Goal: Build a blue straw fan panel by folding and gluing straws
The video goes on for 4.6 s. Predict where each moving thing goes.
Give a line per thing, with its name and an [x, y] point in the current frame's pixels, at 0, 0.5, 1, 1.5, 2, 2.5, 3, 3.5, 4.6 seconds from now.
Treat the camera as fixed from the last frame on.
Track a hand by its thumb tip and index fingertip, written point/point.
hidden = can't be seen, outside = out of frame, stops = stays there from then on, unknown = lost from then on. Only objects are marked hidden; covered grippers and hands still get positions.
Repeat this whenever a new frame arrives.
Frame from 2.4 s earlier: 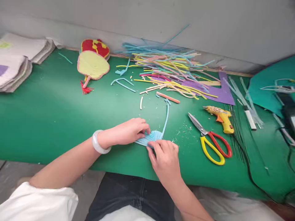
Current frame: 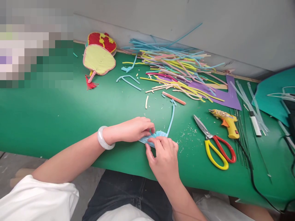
left hand: [150, 134]/[152, 136] [144, 135]/[146, 135] [145, 133]/[146, 135] [143, 132]/[144, 136] [144, 137]/[144, 136] stops

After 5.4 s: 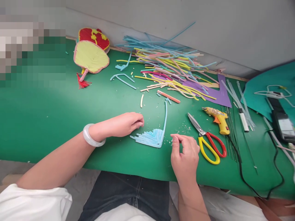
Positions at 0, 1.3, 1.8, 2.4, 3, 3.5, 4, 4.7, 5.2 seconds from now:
left hand: [143, 124]/[140, 128] [147, 143]/[153, 143] [146, 145]/[154, 145] [146, 146]/[155, 146] [146, 146]/[154, 147] [145, 145]/[155, 145] [145, 127]/[144, 127] [144, 123]/[143, 124] [144, 123]/[141, 126]
right hand: [175, 138]/[172, 138] [156, 153]/[153, 149] [156, 152]/[153, 148] [156, 151]/[153, 147] [156, 150]/[153, 147] [159, 154]/[155, 149] [158, 151]/[155, 143] [161, 152]/[158, 144] [156, 151]/[152, 144]

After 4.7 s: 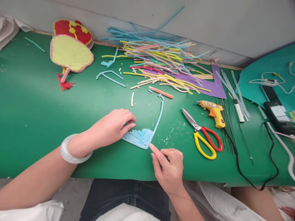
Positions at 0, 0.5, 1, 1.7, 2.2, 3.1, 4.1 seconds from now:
blue straw fan panel: [142, 138] [142, 138] [143, 138] [143, 140] [143, 137] [151, 112] [149, 113]
left hand: [134, 124]/[134, 125] [134, 124]/[131, 127] [138, 132]/[135, 128] [140, 133]/[136, 133] [140, 131]/[139, 120] [152, 127]/[151, 123] [149, 127]/[147, 125]
right hand: [155, 153]/[150, 145] [149, 152]/[145, 146] [158, 151]/[157, 147] [161, 143]/[162, 135] [148, 134]/[147, 134] [159, 117]/[156, 112] [153, 120]/[149, 117]

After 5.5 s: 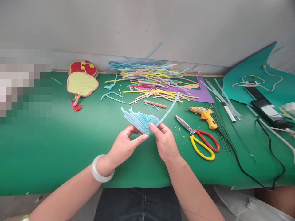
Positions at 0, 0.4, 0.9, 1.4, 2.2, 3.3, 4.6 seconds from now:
blue straw fan panel: [143, 123] [139, 124] [136, 121] [135, 122] [136, 123] [134, 119] [138, 120]
left hand: [147, 135]/[145, 128] [143, 129]/[144, 125] [140, 126]/[139, 125] [142, 128]/[144, 126] [143, 129]/[143, 128] [135, 121]/[136, 123] [144, 128]/[144, 125]
right hand: [150, 124]/[148, 121] [145, 128]/[142, 124] [140, 134]/[140, 135] [141, 133]/[143, 135] [143, 132]/[143, 135] [143, 128]/[139, 128] [146, 123]/[147, 123]

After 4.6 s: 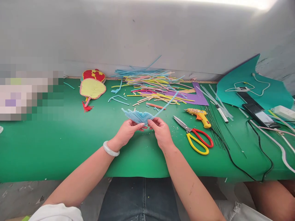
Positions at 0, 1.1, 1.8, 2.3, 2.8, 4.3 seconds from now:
blue straw fan panel: [141, 117] [140, 118] [141, 119] [141, 119] [141, 122] [143, 133]
left hand: [147, 124]/[146, 122] [145, 125]/[145, 121] [146, 126]/[146, 122] [142, 122]/[142, 120] [133, 116]/[134, 117] [125, 118]/[120, 111]
right hand: [148, 120]/[149, 121] [150, 120]/[148, 122] [151, 119]/[150, 120] [151, 119]/[150, 120] [151, 120]/[150, 122] [173, 82]/[171, 79]

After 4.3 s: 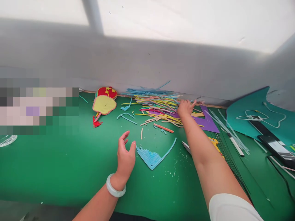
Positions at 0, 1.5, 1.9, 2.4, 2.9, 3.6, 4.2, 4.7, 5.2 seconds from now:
long blue straw: hidden [156, 182] [170, 196] [158, 176] [156, 173] stops
left hand: [134, 141]/[129, 132] [142, 180]/[143, 178] [142, 178]/[140, 169] [153, 193]/[154, 176] [156, 194]/[153, 173] [152, 189]/[153, 171] [150, 187]/[151, 169] [148, 184]/[148, 166] [148, 183]/[148, 167]
right hand: [182, 105]/[180, 101] [193, 203]/[189, 194] [167, 194]/[166, 186] [158, 175]/[157, 176] [157, 174]/[154, 173] [156, 173]/[153, 174] [157, 174]/[154, 173] [159, 172]/[155, 172] [159, 172]/[156, 172]

